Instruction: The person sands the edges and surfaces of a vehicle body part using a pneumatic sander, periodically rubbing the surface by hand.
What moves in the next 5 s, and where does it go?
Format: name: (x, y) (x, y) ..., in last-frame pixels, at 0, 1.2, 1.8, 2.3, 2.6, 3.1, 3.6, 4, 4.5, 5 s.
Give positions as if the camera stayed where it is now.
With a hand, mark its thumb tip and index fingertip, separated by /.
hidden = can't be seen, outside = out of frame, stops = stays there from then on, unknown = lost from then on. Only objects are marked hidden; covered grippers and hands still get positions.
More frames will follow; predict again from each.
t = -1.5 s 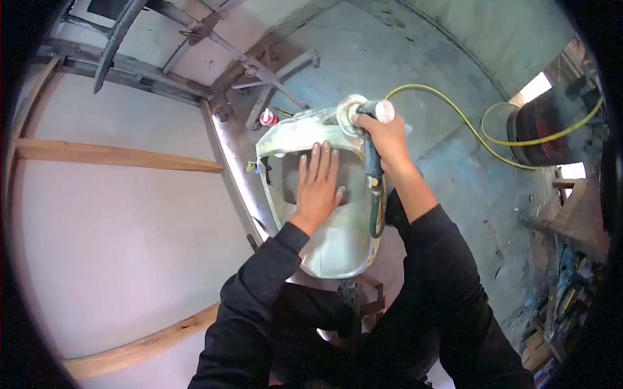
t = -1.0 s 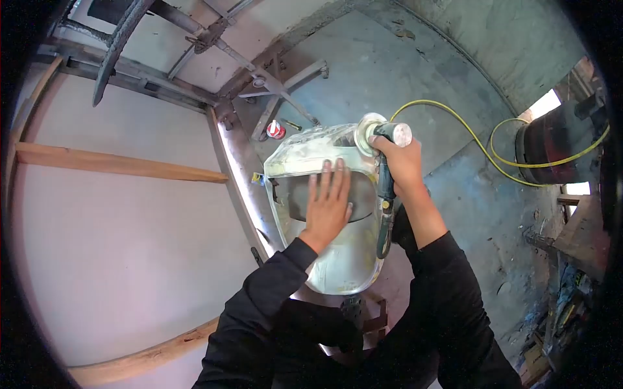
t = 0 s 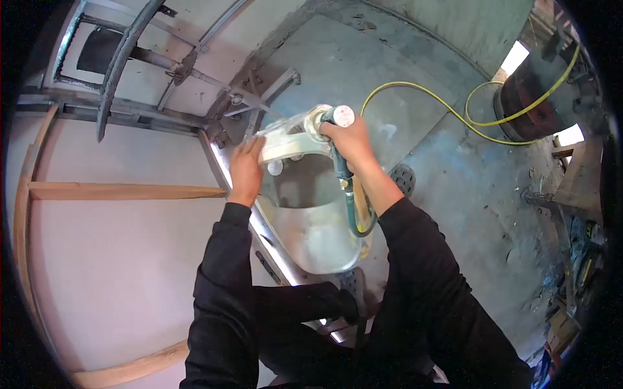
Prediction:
white vehicle body panel: (297, 148) (260, 142) (234, 145) (231, 134) (223, 135) (217, 142) (217, 139) (227, 131) (234, 117) (226, 123)
pneumatic sander: (332, 120) (282, 130) (267, 135) (262, 125) (265, 135) (251, 133) (251, 138) (255, 127) (233, 157) (226, 158)
left hand: (255, 162)/(263, 137) (219, 161)/(216, 139) (200, 175)/(187, 158) (198, 166)/(183, 158) (203, 169)/(181, 157) (209, 173)/(184, 162) (180, 165)/(180, 166) (185, 167)/(190, 154) (178, 174)/(184, 162) (176, 175)/(180, 166)
right hand: (320, 127)/(327, 121) (268, 141)/(275, 127) (252, 148)/(261, 124) (246, 142)/(257, 116) (251, 151)/(261, 127) (237, 152)/(247, 123) (241, 155)/(246, 127) (241, 147)/(249, 126) (225, 174)/(229, 144) (219, 177)/(221, 147)

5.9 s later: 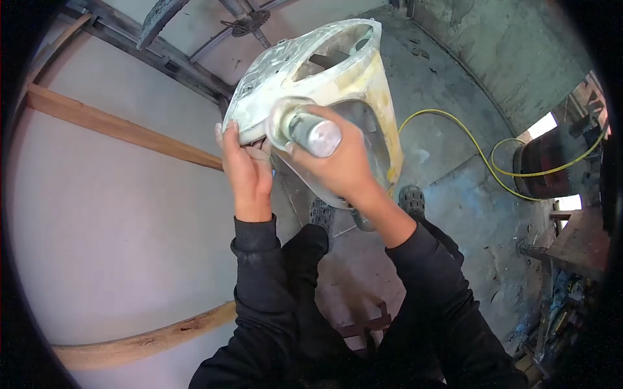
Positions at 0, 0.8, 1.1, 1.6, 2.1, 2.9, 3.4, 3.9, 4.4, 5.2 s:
white vehicle body panel: (316, 88) (315, 87) (317, 89) (311, 84) (310, 86) (307, 89) (312, 91) (310, 89) (304, 93) (304, 92)
pneumatic sander: (306, 129) (309, 124) (311, 124) (319, 115) (342, 110) (347, 109) (304, 133) (322, 123) (348, 108) (342, 113)
right hand: (291, 148)/(303, 115) (294, 141)/(307, 108) (295, 141)/(307, 106) (303, 130)/(315, 98) (327, 127)/(336, 103) (332, 123)/(339, 102) (292, 150)/(305, 118) (306, 141)/(318, 109) (330, 123)/(338, 103) (327, 129)/(335, 106)

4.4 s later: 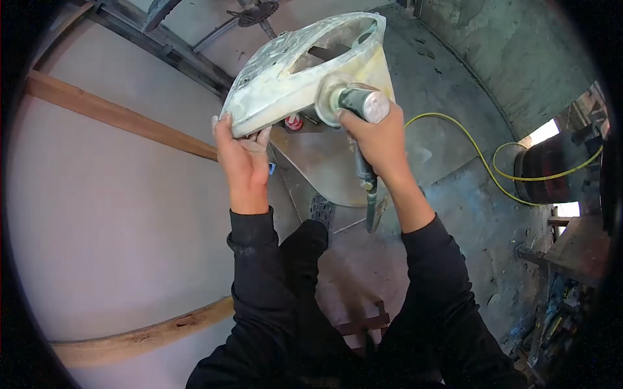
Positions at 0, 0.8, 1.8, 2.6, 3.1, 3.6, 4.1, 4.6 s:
pneumatic sander: (357, 101) (351, 106) (337, 112) (305, 130) (359, 92) stops
right hand: (339, 116)/(347, 95) (335, 121)/(344, 99) (323, 124)/(334, 98) (292, 150)/(307, 113) (341, 105)/(352, 82) (333, 108)/(342, 86) stops

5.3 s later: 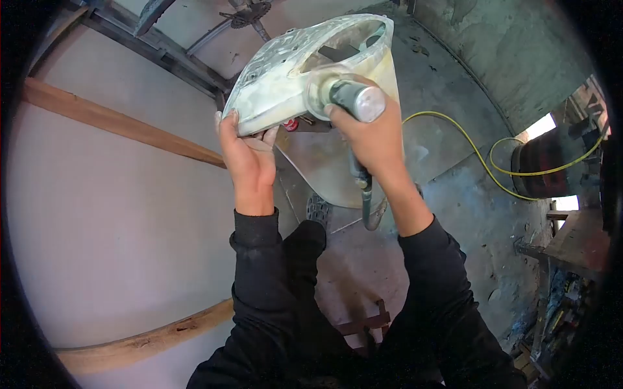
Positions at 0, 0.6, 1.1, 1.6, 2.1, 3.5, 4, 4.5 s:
white vehicle body panel: (308, 80) (316, 71) (329, 70) (331, 73) (330, 71) (313, 80) (313, 81) (330, 78)
pneumatic sander: (349, 97) (339, 103) (336, 109) (335, 111) (341, 108) (351, 108) (351, 110) (338, 120)
right hand: (331, 107)/(343, 81) (323, 119)/(337, 88) (321, 126)/(334, 94) (321, 128)/(336, 93) (325, 125)/(340, 92) (333, 124)/(350, 90) (337, 127)/(352, 93) (323, 137)/(341, 101)

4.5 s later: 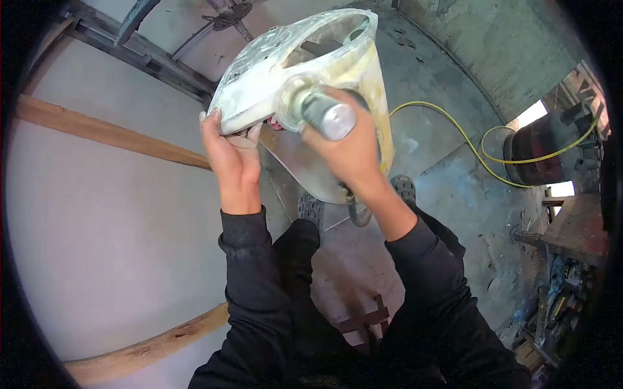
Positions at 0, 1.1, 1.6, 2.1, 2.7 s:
white vehicle body panel: (310, 70) (313, 79) (300, 76) (329, 78) (318, 87)
pneumatic sander: (318, 110) (288, 132) (343, 101) (323, 114) (296, 134)
left hand: (212, 109)/(222, 98) (216, 111)/(222, 98) (217, 114)/(229, 100) stops
right hand: (303, 128)/(321, 91) (276, 153)/(288, 111) (324, 115)/(336, 86) (302, 133)/(320, 93) (281, 155)/(296, 114)

